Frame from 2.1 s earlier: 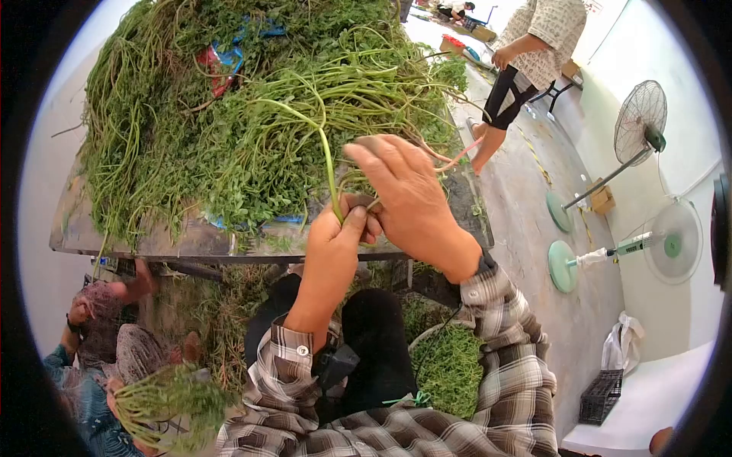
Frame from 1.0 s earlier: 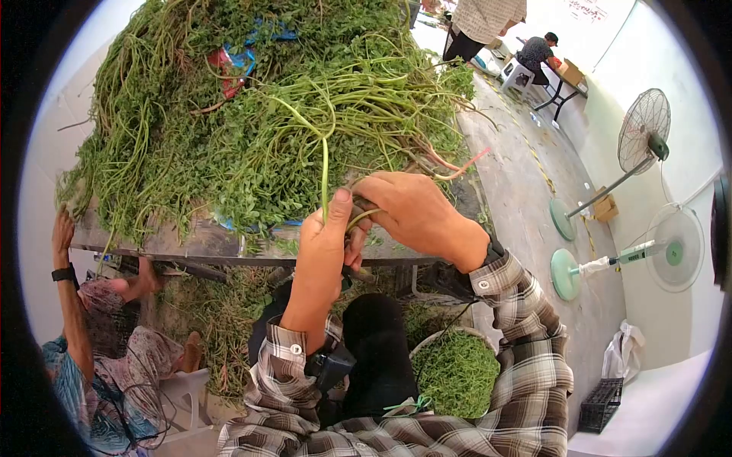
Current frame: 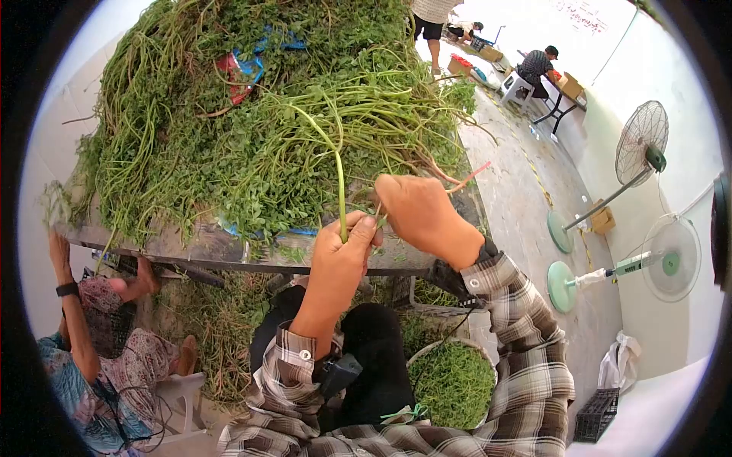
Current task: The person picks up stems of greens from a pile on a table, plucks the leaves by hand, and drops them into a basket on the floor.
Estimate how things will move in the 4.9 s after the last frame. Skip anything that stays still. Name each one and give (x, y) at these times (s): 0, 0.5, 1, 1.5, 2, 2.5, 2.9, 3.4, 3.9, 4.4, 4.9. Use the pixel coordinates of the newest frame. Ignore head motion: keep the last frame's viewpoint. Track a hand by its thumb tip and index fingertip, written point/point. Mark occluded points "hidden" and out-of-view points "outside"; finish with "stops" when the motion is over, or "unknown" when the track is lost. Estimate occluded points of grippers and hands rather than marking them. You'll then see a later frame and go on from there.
long branched green stem: (342, 213) (349, 217) (394, 191) (377, 239) (383, 234) (387, 238) (382, 235) (399, 252) (408, 253) (399, 248) (414, 251)
left hand: (371, 217)/(377, 245) (383, 225)/(384, 252) (388, 249)/(395, 224) (378, 227)/(392, 209) (385, 233)/(397, 233) (402, 242)/(400, 263) (389, 228)/(393, 249) (422, 250)/(415, 254) (428, 256)/(418, 274) (414, 246)/(408, 262) (429, 252)/(423, 267)
right hand: (386, 202)/(390, 199) (397, 160)/(386, 181) (389, 198)/(389, 216) (376, 289)/(369, 284) (408, 212)/(395, 212) (465, 146)/(460, 161) (494, 158)/(485, 172) (442, 219)/(428, 237) (486, 189)/(473, 202) (518, 304)/(511, 309) (486, 293)/(471, 295)

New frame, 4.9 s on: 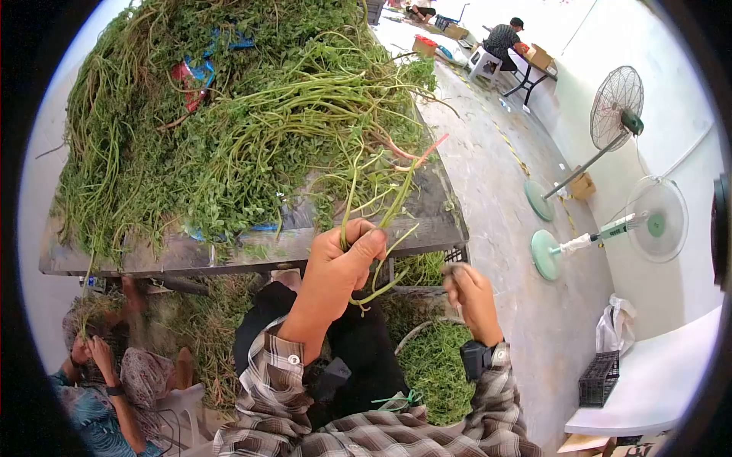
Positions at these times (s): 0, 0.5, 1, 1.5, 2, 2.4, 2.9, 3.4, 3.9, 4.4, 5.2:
long branched green stem: (366, 234) (361, 247) (361, 244) (308, 227) (322, 229) (302, 227) (334, 240) (313, 233) (357, 245) (418, 277) (452, 320)
left hand: (381, 234)/(378, 250) (373, 243)/(378, 258) (356, 224)/(368, 258) (292, 199)/(316, 231) (306, 198)/(331, 225) (279, 195)/(313, 215) (320, 207)/(347, 252) (295, 199)/(322, 237) (343, 213)/(356, 253) (422, 254)/(416, 286) (441, 327)/(426, 325)
right hand: (458, 270)/(444, 274) (360, 201)/(335, 211) (399, 134)/(390, 149) (473, 269)/(471, 277) (410, 308)/(412, 274) (365, 297)/(361, 272) (401, 269)/(407, 266) (516, 244)/(518, 243) (381, 312)/(364, 285) (465, 266)/(450, 273) (467, 303)/(456, 310)

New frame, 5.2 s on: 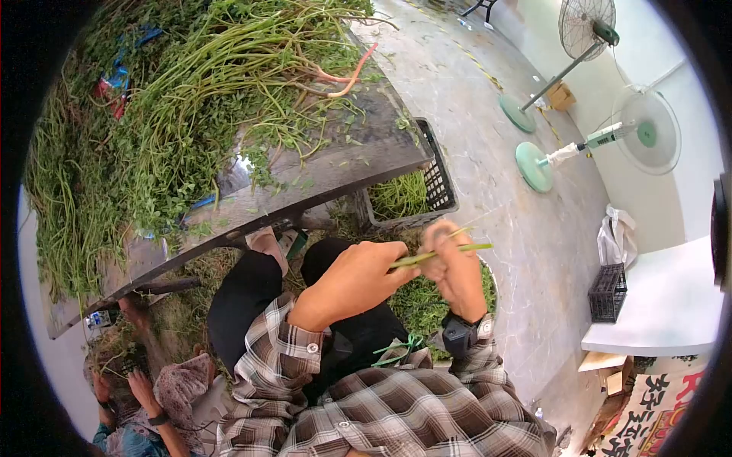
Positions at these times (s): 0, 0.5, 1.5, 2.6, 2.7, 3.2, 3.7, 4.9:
long branched green stem: (426, 256) (397, 282) hidden hidden hidden hidden hidden hidden
left hand: (412, 266)/(396, 267) (409, 232)/(416, 232) (322, 342)/(345, 333) outside/(308, 454) outside/(310, 455) outside outside outside
right hand: (440, 232)/(429, 242) (395, 259)/(383, 258) (412, 375)/(418, 380) (435, 403)/(426, 394) (434, 403)/(424, 392) (430, 406)/(419, 390) (430, 406)/(421, 392) (425, 400)/(409, 400)

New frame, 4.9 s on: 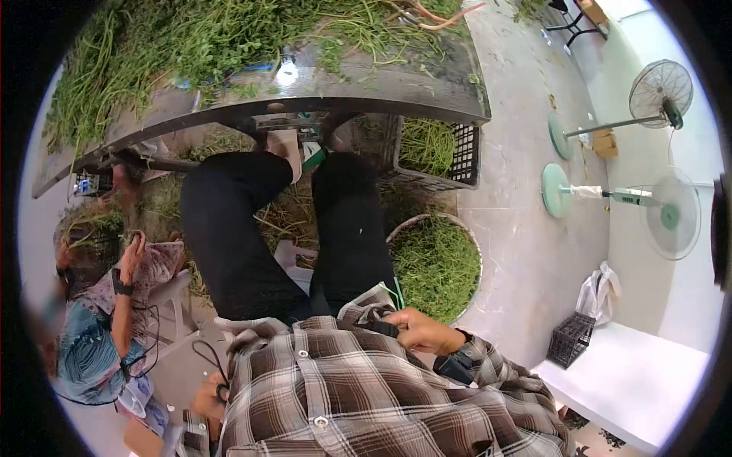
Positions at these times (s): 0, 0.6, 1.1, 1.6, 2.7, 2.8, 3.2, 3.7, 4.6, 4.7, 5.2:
left hand: (225, 396)/(238, 379) (249, 344)/(263, 339) (255, 331)/(264, 326) (253, 352)/(258, 347) (260, 289)/(253, 280) (244, 282)/(233, 273) (343, 16)/(365, 22) unknown
right hand: (398, 349)/(381, 344) (393, 333)/(369, 316) (373, 313)/(363, 311) (379, 326)/(361, 322) (398, 279)/(386, 274) (406, 271)/(393, 265) (462, 171)/(443, 164) (268, 235)/(248, 207) (237, 220)/(230, 201) (234, 219)/(227, 201) (230, 240)/(220, 231)

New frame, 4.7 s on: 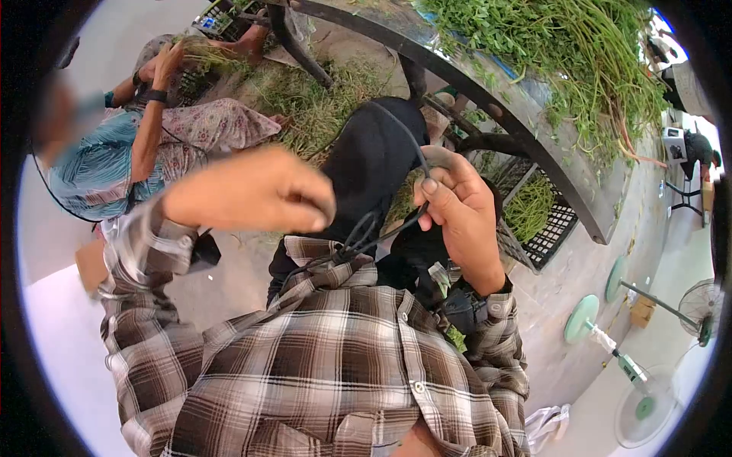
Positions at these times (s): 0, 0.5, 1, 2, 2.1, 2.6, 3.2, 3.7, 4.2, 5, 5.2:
left hand: (319, 227)/(325, 216) (296, 295)/(315, 283) (309, 288)/(325, 265) (300, 288)/(314, 277) (298, 281)/(312, 271) (289, 306)/(329, 262) (313, 280)/(325, 266) (321, 278)/(337, 264) (318, 281)/(343, 267) unknown
right hand: (432, 180)/(424, 155) (402, 190)/(391, 171) (397, 294)/(390, 288) (357, 308)/(339, 295) (355, 303)/(339, 291) (357, 300)/(353, 290) (352, 297)/(353, 278) (357, 294)/(352, 279) (373, 287)/(369, 280) (627, 207)/(617, 200) (672, 170)/(664, 162)

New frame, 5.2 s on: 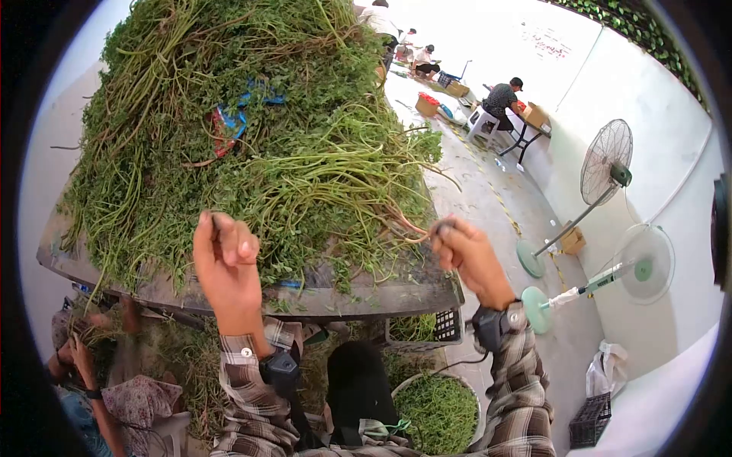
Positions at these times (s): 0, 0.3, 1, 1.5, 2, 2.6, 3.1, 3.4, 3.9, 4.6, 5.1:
forked leafy green stem: (341, 160) (341, 160) (317, 159) (319, 123) (248, 203) (267, 221) (311, 219) (266, 222) (318, 230) (265, 239) (274, 240)
left hand: (199, 216)/(224, 228) (189, 224)/(208, 235) (206, 224)/(220, 237) (208, 225)/(221, 241) (274, 226)/(290, 209) (272, 227)/(292, 241) (310, 248)/(317, 267) (274, 236)/(289, 254) (325, 254)/(339, 260) (273, 235)/(290, 259) (288, 240)/(302, 261)
right hand: (443, 232)/(433, 233) (393, 164)/(385, 167) (367, 148)/(366, 146) (377, 126)/(379, 123) (298, 224)/(298, 213) (350, 235)/(343, 212) (387, 214)/(395, 217) (423, 208)/(423, 223) (326, 257)/(323, 252) (392, 232)/(383, 229) (348, 265)/(347, 251)

